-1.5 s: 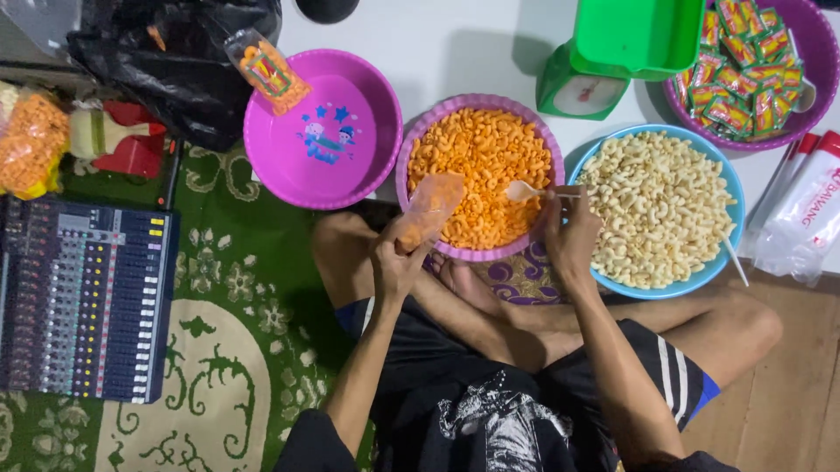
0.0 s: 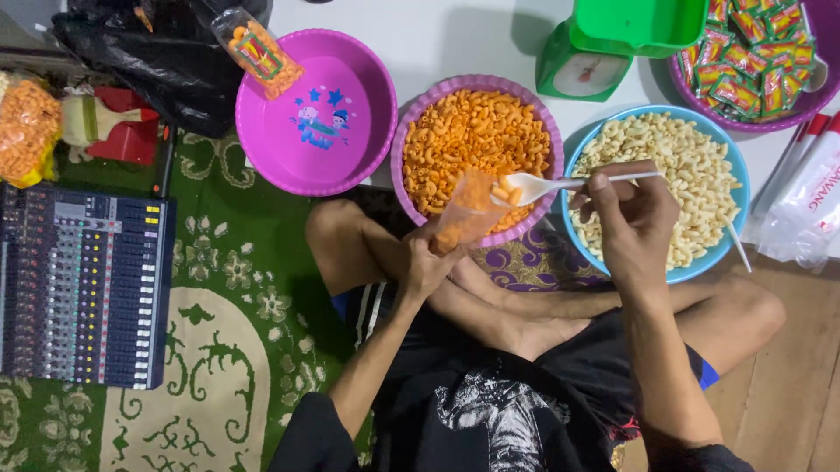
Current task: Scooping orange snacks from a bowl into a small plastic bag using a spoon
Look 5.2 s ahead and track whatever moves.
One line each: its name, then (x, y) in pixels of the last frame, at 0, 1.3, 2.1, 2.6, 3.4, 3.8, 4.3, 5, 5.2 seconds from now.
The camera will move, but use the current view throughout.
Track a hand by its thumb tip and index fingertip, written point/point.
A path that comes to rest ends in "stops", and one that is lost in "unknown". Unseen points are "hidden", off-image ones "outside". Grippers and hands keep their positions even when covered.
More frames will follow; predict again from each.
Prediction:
small clear plastic snack bag: (469, 212) (494, 233) (420, 208) (399, 207) (498, 230) (503, 233) (446, 211) (377, 206) (376, 208)
white plastic spoon: (571, 184) (545, 245) (559, 174) (539, 173) (603, 221) (561, 246) (605, 184) (534, 215) (498, 225)
left hand: (469, 243)/(452, 217) (495, 265)/(481, 238) (434, 229)/(416, 209) (429, 228)/(398, 202) (506, 260)/(484, 223) (514, 265)/(490, 219) (456, 243)/(436, 217) (399, 228)/(367, 215) (395, 233)/(367, 223)
right hand: (597, 176)/(596, 176) (543, 251)/(542, 246) (574, 171)/(578, 171) (551, 171)/(550, 171) (628, 227)/(630, 219) (578, 255)/(572, 251) (634, 185)/(636, 185) (553, 218)/(551, 220) (513, 222)/(513, 226)

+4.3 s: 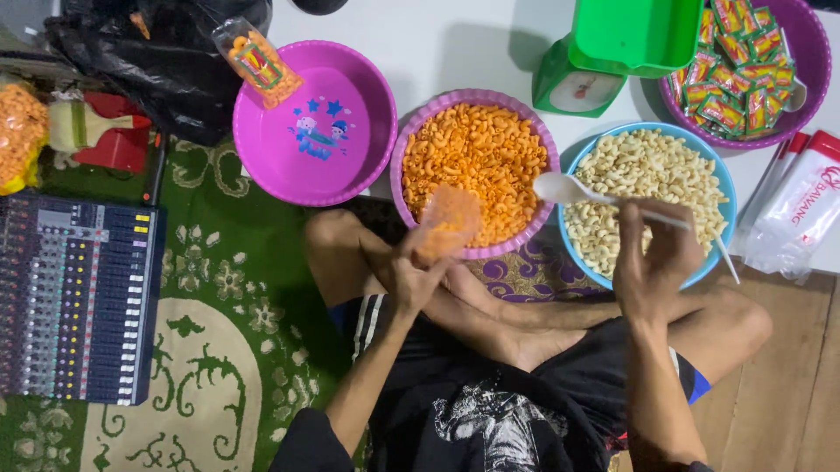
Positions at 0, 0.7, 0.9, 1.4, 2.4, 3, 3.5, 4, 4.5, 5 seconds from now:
small clear plastic snack bag: (445, 224) (375, 218) (374, 220) (381, 221) (383, 226) (402, 225) (420, 225) (422, 229) (454, 238) (476, 252)
white plastic spoon: (604, 201) (532, 229) (496, 239) (533, 200) (517, 188) (516, 190) (543, 202) (531, 197) (566, 209) (528, 279)
left hand: (455, 255)/(435, 230) (397, 240)/(364, 227) (393, 245)/(365, 234) (398, 241)/(370, 228) (398, 249)/(367, 233) (416, 245)/(386, 228) (430, 247)/(404, 230) (436, 252)/(407, 232) (458, 260)/(436, 235) (490, 285)/(463, 250)
right hand: (631, 202)/(633, 202) (551, 233)/(548, 234) (512, 235)/(511, 240) (552, 199)/(547, 205) (527, 180)/(527, 196) (536, 184)/(535, 195) (549, 206)/(553, 205) (548, 197)/(547, 195) (594, 210)/(596, 206) (539, 283)/(528, 283)

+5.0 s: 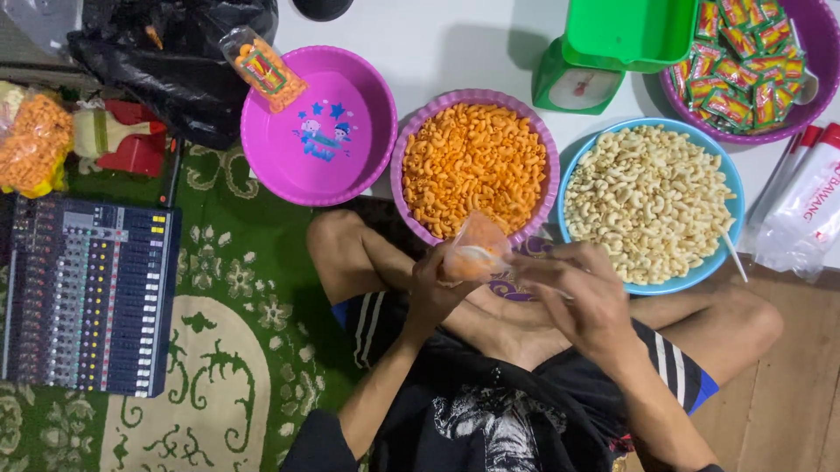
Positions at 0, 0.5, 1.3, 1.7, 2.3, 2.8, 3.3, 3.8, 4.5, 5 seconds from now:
small clear plastic snack bag: (474, 248) (440, 228) (435, 220) (444, 224) (479, 231) (476, 235) (460, 225) (414, 211) (429, 215) (435, 218)
white plastic spoon: (516, 271) (586, 218) (535, 202) (546, 203) (530, 232) (523, 251) (583, 212) (540, 193) stops
left hand: (487, 281)/(461, 246) (452, 256)/(429, 239) (445, 241)/(418, 220) (453, 245)/(427, 223) (474, 258)/(459, 227) (475, 264)/(456, 234) (467, 254)/(447, 224) (432, 234)/(403, 217) (450, 236)/(419, 216) (454, 237)/(429, 215)
right hand: (527, 275)/(516, 275) (602, 220)/(606, 215) (548, 198)/(548, 199) (556, 195)/(558, 195) (534, 239)/(530, 240) (528, 257)/(526, 252) (608, 215)/(620, 222) (551, 190)/(553, 194) (543, 191)/(545, 194) (553, 188)/(551, 191)

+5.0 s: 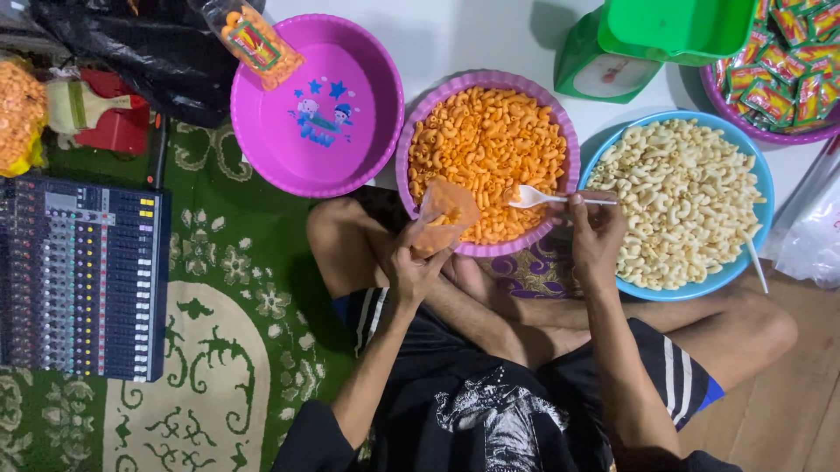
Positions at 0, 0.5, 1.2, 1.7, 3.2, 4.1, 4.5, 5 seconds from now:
small clear plastic snack bag: (444, 218) (483, 237) (493, 257) (498, 269) (422, 215) (452, 222) (484, 236) (491, 253)
white plastic spoon: (558, 199) (600, 222) (534, 307) (541, 305) (556, 192) (571, 199) (587, 235) (547, 290)
left hand: (462, 239)/(437, 215) (486, 270)/(462, 228) (502, 291)/(483, 256) (509, 307)/(494, 268) (445, 235)/(417, 207) (471, 245)/(445, 210) (489, 266)/(472, 229) (497, 287)/(478, 251)
right hand: (574, 192)/(571, 194) (631, 220)/(637, 225) (544, 310)/(536, 304) (562, 312)/(554, 308) (568, 192)/(569, 189) (594, 195)/(592, 196) (600, 231)/(608, 228) (557, 294)/(554, 290)

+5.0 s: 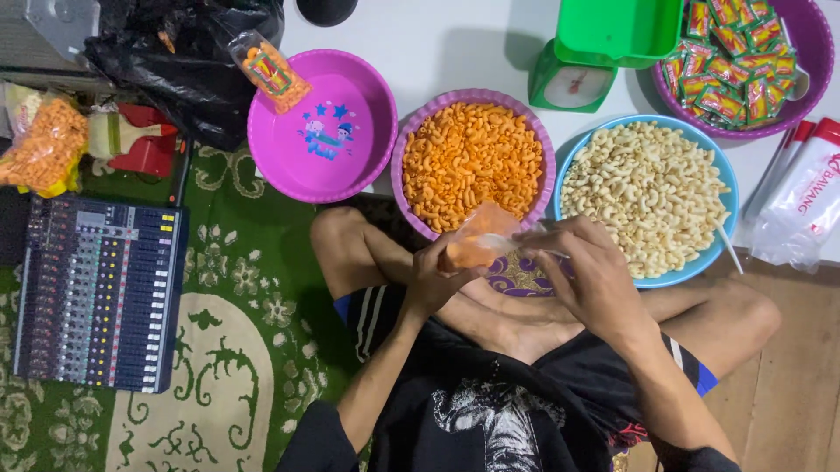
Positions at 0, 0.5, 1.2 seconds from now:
small clear plastic snack bag: (479, 237) (463, 233) (428, 208)
white plastic spoon: (521, 246) (570, 219) (539, 188)
left hand: (486, 269)/(467, 236) (474, 260)/(453, 234) (451, 230)/(422, 209)
right hand: (529, 248)/(527, 246) (584, 221)/(590, 218) (548, 188)/(549, 188)

